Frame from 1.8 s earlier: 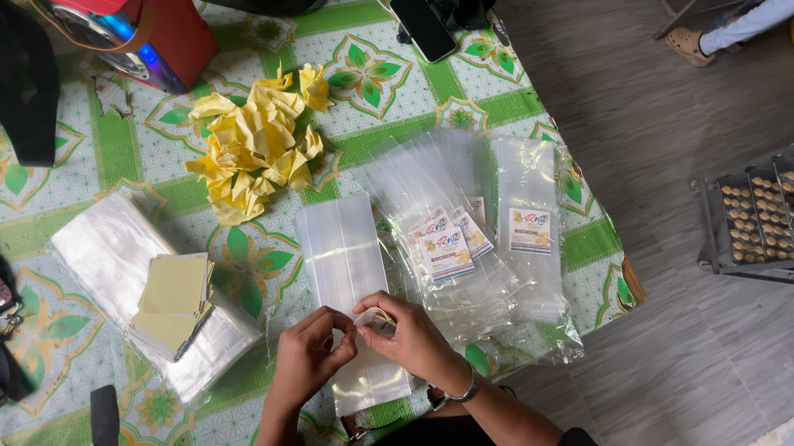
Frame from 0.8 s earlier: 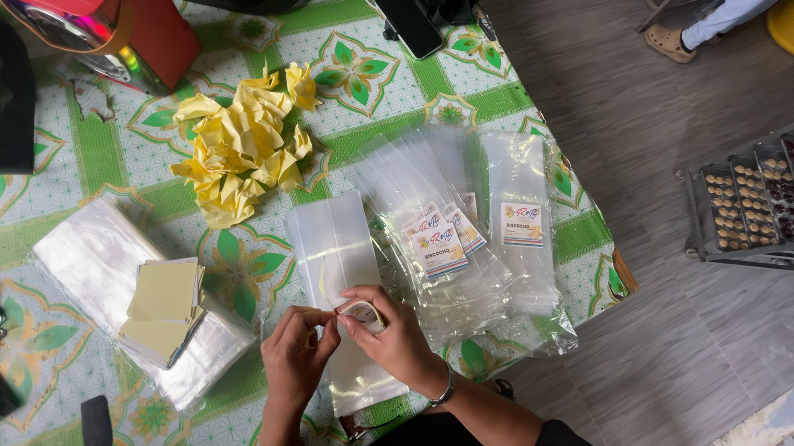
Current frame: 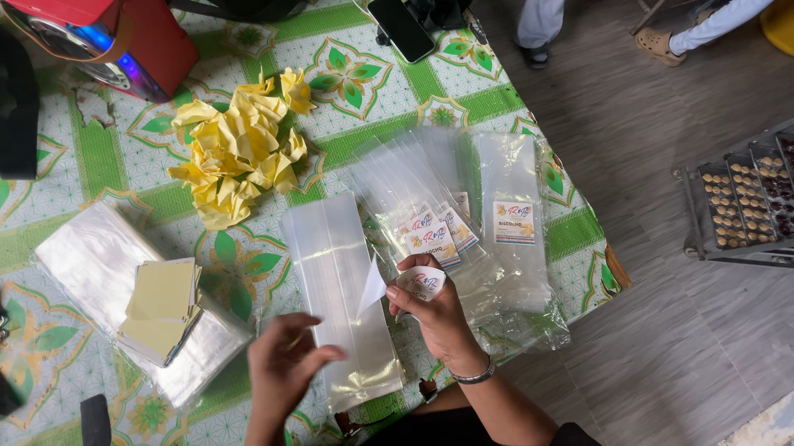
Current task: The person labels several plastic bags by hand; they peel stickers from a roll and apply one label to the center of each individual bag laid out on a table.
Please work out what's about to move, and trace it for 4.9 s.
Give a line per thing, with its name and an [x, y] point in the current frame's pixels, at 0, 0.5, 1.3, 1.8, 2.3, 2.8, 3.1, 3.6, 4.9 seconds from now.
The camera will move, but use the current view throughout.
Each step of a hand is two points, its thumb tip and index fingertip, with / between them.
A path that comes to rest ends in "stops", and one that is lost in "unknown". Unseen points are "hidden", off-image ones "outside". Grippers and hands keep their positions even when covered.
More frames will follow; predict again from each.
curled roll of printed stickers: [421, 284] [406, 285] [389, 292] [378, 306] [385, 282] [467, 249] [486, 237] [393, 287] [363, 232]
clear plastic bag: [341, 301] [341, 301] [341, 301] [341, 301] [333, 297] [397, 236] [416, 234] stops
printed Biscocho label: [372, 286] [340, 286] [336, 303] [338, 309] [344, 309] [410, 259] [425, 256] stops
crumpled yellow backing paper: hidden hidden hidden hidden [284, 287] [270, 286] [279, 288] [329, 292] [291, 261]
left hand: [342, 347]/[319, 319] [317, 307]/[309, 300] [323, 314]/[319, 308] [318, 280]/[295, 280] [309, 279]/[290, 281] [295, 268]/[287, 273] [306, 269]/[298, 271] [356, 291]/[358, 289] [315, 252]/[308, 245]
right hand: [391, 293]/[400, 269] [374, 298]/[384, 269] [368, 302]/[375, 284] [368, 317]/[349, 296] [359, 301]/[375, 269] [435, 254]/[447, 232] [471, 234]/[474, 217] [372, 296]/[375, 278] [329, 248]/[332, 217]

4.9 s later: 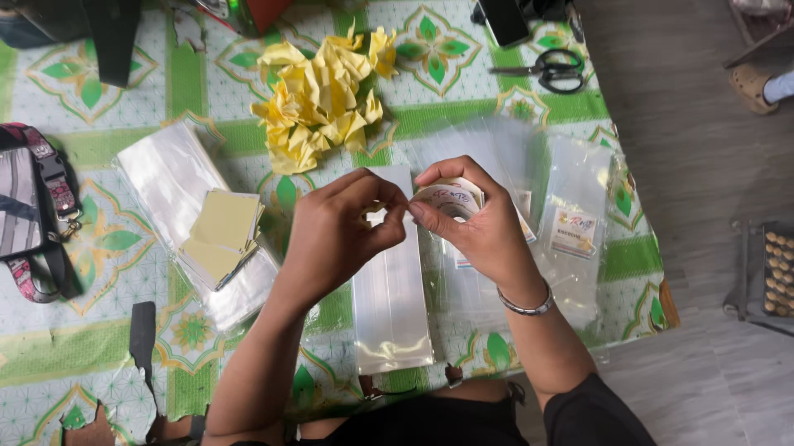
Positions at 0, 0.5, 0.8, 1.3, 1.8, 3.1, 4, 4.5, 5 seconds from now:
curled roll of printed stickers: [448, 201] [414, 209] [411, 201] [426, 221] [476, 228] [460, 217] [465, 200] [460, 203] [468, 214]
printed Biscocho label: hidden hidden [388, 153] [386, 196] [385, 241] [402, 213] [378, 198] [389, 207] [383, 211]
crumpled yellow backing paper: [373, 213] [313, 209] [329, 210] [338, 235] [180, 243] [296, 255] [289, 266] [301, 283] [291, 264]
left hand: [398, 209]/[393, 202] [351, 190]/[338, 183] [362, 197]/[353, 183] [360, 241]/[358, 228] [124, 247]/[135, 238] [365, 248]/[360, 231] [326, 218]/[318, 199] [339, 243]/[335, 221] [335, 226]/[321, 213]
right hand: [413, 208]/[422, 180] [371, 213]/[394, 170] [372, 208]/[388, 163] [389, 235]/[399, 184] [437, 265]/[430, 204] [423, 249]/[423, 183] [410, 212]/[447, 147] [411, 215]/[439, 155] [424, 229]/[446, 174]

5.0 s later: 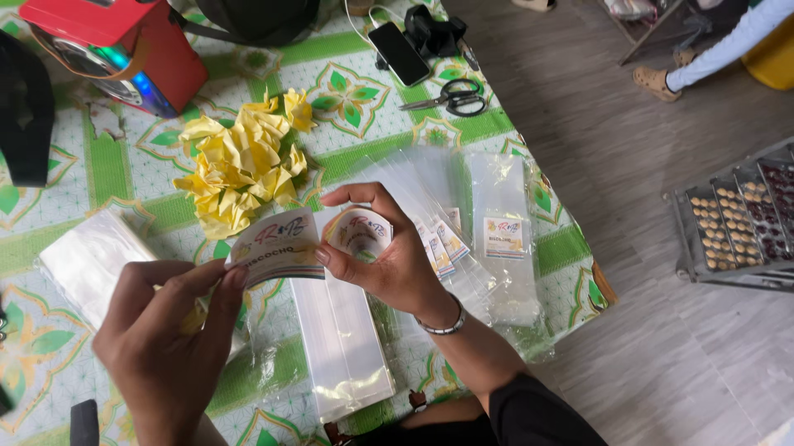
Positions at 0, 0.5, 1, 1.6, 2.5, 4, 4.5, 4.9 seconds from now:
curled roll of printed stickers: [360, 234] [398, 293] [395, 264] [366, 289] [380, 287] [366, 292] [370, 255] [365, 248]
clear plastic bag: [337, 316] [337, 316] [337, 316] [337, 316] [335, 296] [406, 224] stops
printed Biscocho label: [278, 249] [347, 305] [335, 282] [323, 303] [344, 310] [418, 238] stops
crumpled yellow backing paper: [192, 320] [293, 330] [282, 303] [290, 315] [284, 296] [307, 316] [307, 275] [307, 261]
left hand: [235, 274]/[216, 265] [325, 311]/[317, 312] [310, 292]/[304, 292] [310, 306]/[298, 310] [304, 282]/[284, 287] [335, 313]/[336, 310] [326, 275]/[328, 267] [327, 266]/[322, 256]
right hand: [321, 257]/[331, 203] [374, 306]/[376, 278] [364, 281]/[370, 247] [345, 300]/[356, 272] [360, 299]/[373, 280] [347, 308]/[342, 284] [348, 264]/[344, 252] [341, 257]/[340, 239]

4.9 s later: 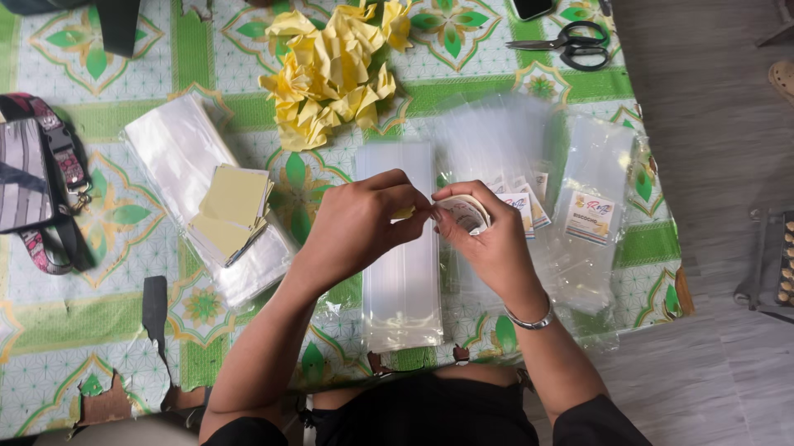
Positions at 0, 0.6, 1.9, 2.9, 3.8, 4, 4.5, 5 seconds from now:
curled roll of printed stickers: [463, 213] [468, 219] [509, 221] [526, 220] [470, 245] [451, 254] [454, 247] [433, 253]
printed Biscocho label: hidden [450, 185] [458, 196] [485, 203] [358, 250] [375, 282] [393, 255] [395, 259]
crumpled yellow backing paper: [403, 212] [395, 200] [392, 184] [394, 206] [323, 283] [332, 311] [348, 293] [361, 268]
left hand: [423, 222]/[421, 210] [414, 205]/[413, 198] [352, 168]/[367, 174] [423, 220]/[413, 184] [348, 255]/[345, 256] [357, 285]/[346, 284] [368, 266]/[359, 264] [378, 270]/[360, 263]
right hand: [435, 215]/[438, 197] [439, 210]/[459, 180] [497, 219]/[497, 187] [505, 210]/[520, 189] [449, 244]/[455, 214] [428, 256]/[435, 223] [423, 255]/[437, 221] [413, 262]/[423, 242]

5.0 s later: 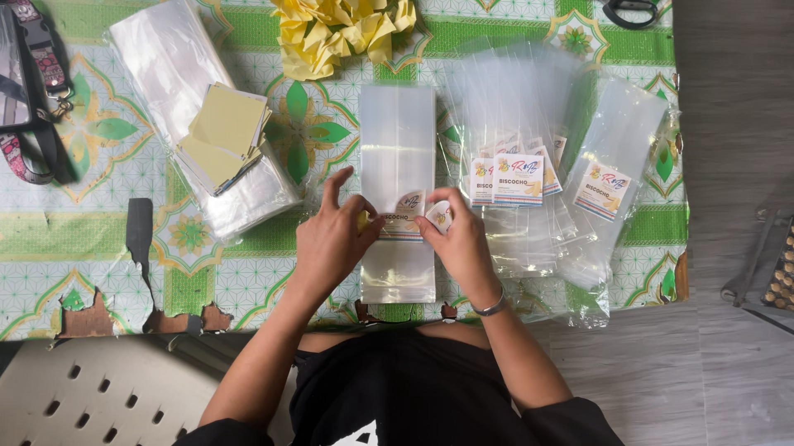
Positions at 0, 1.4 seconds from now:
curled roll of printed stickers: [440, 217] [464, 225]
clear plastic bag: [398, 193] [418, 197]
printed Biscocho label: [399, 217] [416, 220]
left hand: [381, 225]/[362, 216] [372, 11]/outside
right hand: [417, 223]/[432, 204] [437, 224]/[459, 197]

